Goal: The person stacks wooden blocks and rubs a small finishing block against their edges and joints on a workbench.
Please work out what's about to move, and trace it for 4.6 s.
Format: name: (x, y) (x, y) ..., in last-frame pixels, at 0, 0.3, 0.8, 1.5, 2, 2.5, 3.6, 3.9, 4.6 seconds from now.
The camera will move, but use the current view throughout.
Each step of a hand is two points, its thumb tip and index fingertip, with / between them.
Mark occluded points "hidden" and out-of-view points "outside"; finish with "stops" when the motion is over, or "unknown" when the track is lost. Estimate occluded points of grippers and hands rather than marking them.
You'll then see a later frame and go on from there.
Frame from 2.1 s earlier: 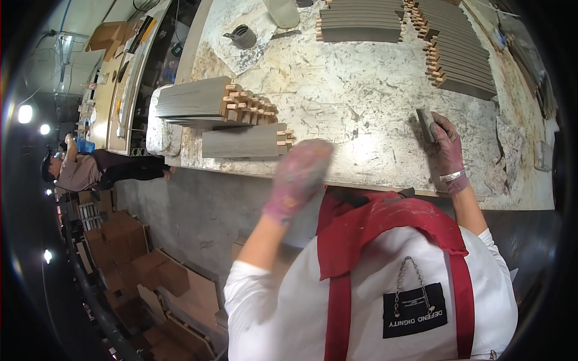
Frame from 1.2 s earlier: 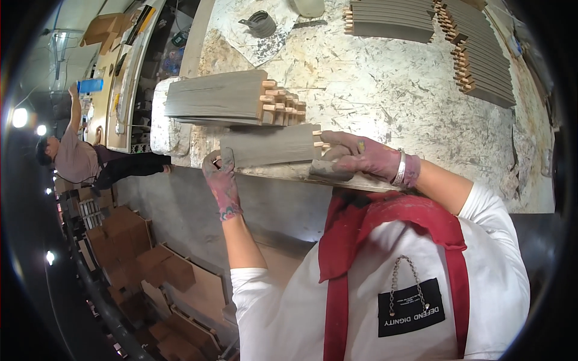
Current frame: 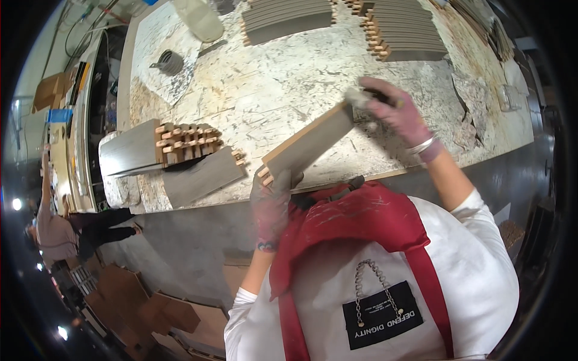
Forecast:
small gray sanding block: (360, 104) (292, 147) (367, 113) (263, 183) (253, 194) (355, 123) (389, 119) (394, 126) (390, 111)
gray wooden slat with dowels: (307, 143) (308, 140) (250, 180) (206, 170) (195, 177) (188, 175) stops
gray wooden slat with dowels: (290, 29) (290, 29) (290, 29) (290, 29) (290, 29) (290, 29) (307, 32) (307, 49) (334, 106)
gray wooden slat with dowels: (288, 21) (288, 21) (288, 21) (288, 21) (288, 21) (288, 21) (304, 23) (304, 40) (336, 113)
left hand: (284, 179)/(275, 167) (287, 172)/(275, 158) (204, 212)/(197, 199) (189, 202)/(172, 183) (183, 199)/(168, 185) (303, 71)/(287, 45) (306, 49)/(295, 26) (306, 55)/(290, 40) (352, 119)/(336, 80)
right hand: (362, 114)/(353, 89) (303, 151)/(284, 134) (375, 114)/(364, 102) (268, 189)/(253, 175) (266, 191)/(251, 178) (368, 121)/(356, 114) (402, 116)/(385, 110) (405, 125)/(389, 117) (401, 110)/(391, 100)

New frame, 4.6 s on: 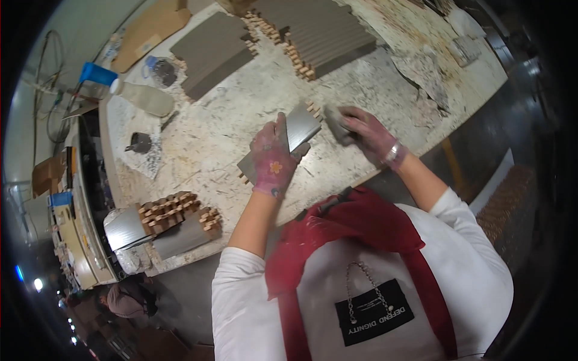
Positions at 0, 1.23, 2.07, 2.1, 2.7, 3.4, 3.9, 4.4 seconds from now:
small gray sanding block: (336, 124) (303, 113) (239, 170) (245, 180) (243, 122) (342, 100) (332, 123) (283, 156)
gray wooden slat with dowels: (280, 142) (280, 148) (287, 144) (287, 144) (281, 143) (286, 132) (287, 130) (287, 137)
gray wooden slat with dowels: (284, 147) (282, 154) (284, 151) (285, 151) (286, 149) (289, 139) (291, 136) (290, 142)
left hand: (304, 145)/(278, 115) (310, 159)/(301, 139) (327, 150)/(317, 132) (328, 150)/(319, 130) (329, 154)/(319, 135) (286, 138)/(271, 117) (290, 141)/(275, 115) (278, 133)/(278, 114)
right hand: (343, 120)/(335, 113) (300, 116)/(301, 110) (251, 170)/(244, 166) (254, 173)/(247, 169) (252, 128)/(241, 117) (346, 102)/(342, 90) (330, 130)/(328, 114) (293, 160)/(282, 152)

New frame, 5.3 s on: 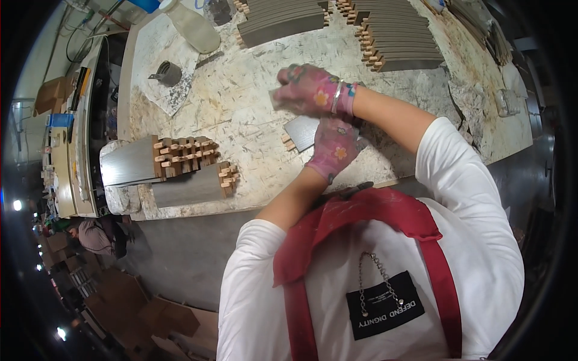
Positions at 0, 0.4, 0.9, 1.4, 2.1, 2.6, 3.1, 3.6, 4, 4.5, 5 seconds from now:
small gray sanding block: (279, 98) (381, 78) (395, 94) (392, 88) (357, 99) (382, 101) (381, 123) (289, 141) (285, 113) (414, 101) (361, 72)
gray wooden slat with dowels: (316, 127) (336, 116) (329, 111) (325, 110) (186, 198) (188, 185) stops
gray wooden slat with dowels: (318, 133) (336, 123) (331, 116) (331, 116) (331, 116) (331, 108) (334, 111) (333, 111) (333, 115) (334, 109) (329, 97)
left hand: (367, 142)/(358, 115) (320, 152)/(302, 109) (320, 117)/(311, 105) (326, 135)/(310, 94) (207, 209)/(198, 189) (332, 125)/(322, 94) (334, 127)/(333, 98) (355, 146)/(349, 124) (352, 151)/(349, 134) (331, 127)/(323, 98) (317, 119)/(327, 89)
right hand: (293, 106)/(283, 100) (386, 85)/(384, 71) (402, 102)/(397, 84) (406, 92)/(398, 81) (368, 100)/(359, 87) (388, 104)/(385, 94) (380, 131)/(381, 115) (302, 144)/(292, 138) (291, 112)/(285, 102) (415, 104)/(417, 92) (364, 78)/(366, 68)

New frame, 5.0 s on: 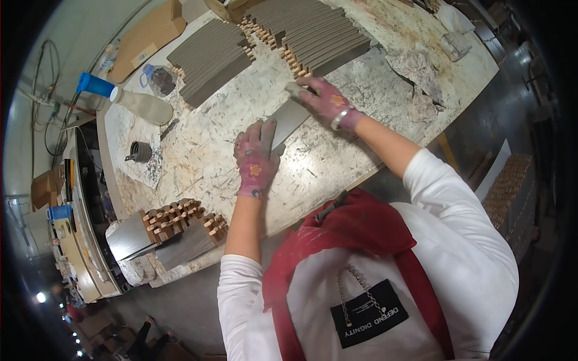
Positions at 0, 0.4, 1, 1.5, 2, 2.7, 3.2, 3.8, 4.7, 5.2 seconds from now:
small gray sanding block: (296, 90) (321, 131) (317, 116) (341, 103) (338, 102) (321, 123) (234, 149) (292, 118) (337, 111) (344, 121)
gray wooden slat with dowels: (280, 125) (280, 132) (280, 136) (279, 134) (280, 138) (270, 129) (272, 132) (265, 139) (282, 141) (297, 163)
left hand: (274, 150)/(271, 120) (273, 142)/(270, 121) (270, 137)/(272, 120) (271, 138)/(269, 120) (277, 153)/(271, 135) (278, 146)/(267, 123) (309, 160)/(298, 143) (244, 147)/(241, 139) (273, 160)/(265, 131) (291, 186)/(281, 156)
right hand: (299, 95)/(300, 84) (322, 141)/(317, 125) (323, 127)/(313, 118) (343, 110)/(335, 100) (344, 107)/(339, 95) (322, 123)/(319, 111) (240, 156)/(237, 149) (298, 126)/(288, 121) (344, 124)/(342, 105) (349, 134)/(347, 116)

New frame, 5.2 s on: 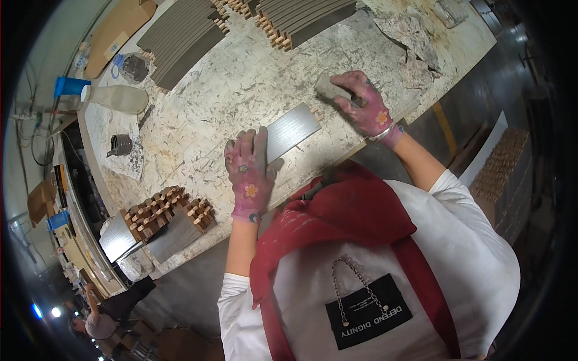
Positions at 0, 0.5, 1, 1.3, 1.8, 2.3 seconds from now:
small gray sanding block: (330, 88) (329, 117) (343, 90) (351, 88) (290, 99) (333, 82)
gray wooden slat with dowels: (280, 137) (281, 137) (259, 110) (261, 144) (165, 245) (161, 248)
left hand: (276, 162)/(263, 130) (267, 163)/(260, 130) (254, 126)/(241, 101) (277, 156)/(249, 122) (186, 264)/(168, 242) (283, 89)/(265, 60)
right hand: (336, 103)/(332, 83) (337, 126)/(326, 122) (348, 105)/(345, 84) (341, 92)/(335, 76) (303, 107)/(293, 91) (345, 90)/(338, 78)

